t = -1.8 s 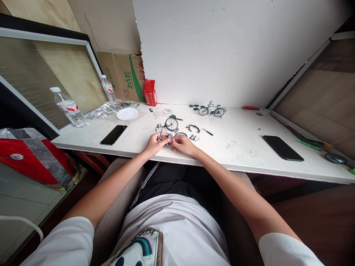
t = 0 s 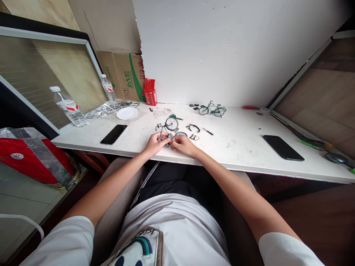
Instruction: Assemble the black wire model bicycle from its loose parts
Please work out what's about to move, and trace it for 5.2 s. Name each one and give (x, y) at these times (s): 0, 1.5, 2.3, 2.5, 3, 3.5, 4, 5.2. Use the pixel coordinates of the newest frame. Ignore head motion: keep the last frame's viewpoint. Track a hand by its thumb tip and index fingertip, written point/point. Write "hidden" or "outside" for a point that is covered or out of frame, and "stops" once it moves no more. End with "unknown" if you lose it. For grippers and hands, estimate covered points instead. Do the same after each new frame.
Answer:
right hand: (171, 143)/(174, 148) (171, 143)/(174, 148) (171, 143)/(174, 148) (171, 144)/(174, 148) (171, 143)/(174, 148) (171, 142)/(174, 148) (171, 140)/(175, 145) (171, 137)/(171, 141)

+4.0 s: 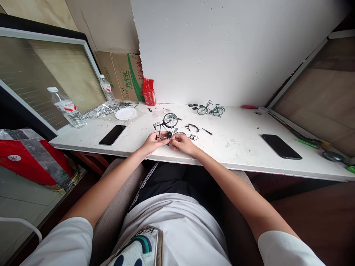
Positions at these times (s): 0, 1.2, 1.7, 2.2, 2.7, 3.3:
right hand: (170, 140)/(174, 145) (170, 137)/(170, 141) (170, 137)/(171, 141) (170, 138)/(171, 141) (192, 126)/(191, 127) (202, 129)/(199, 127)

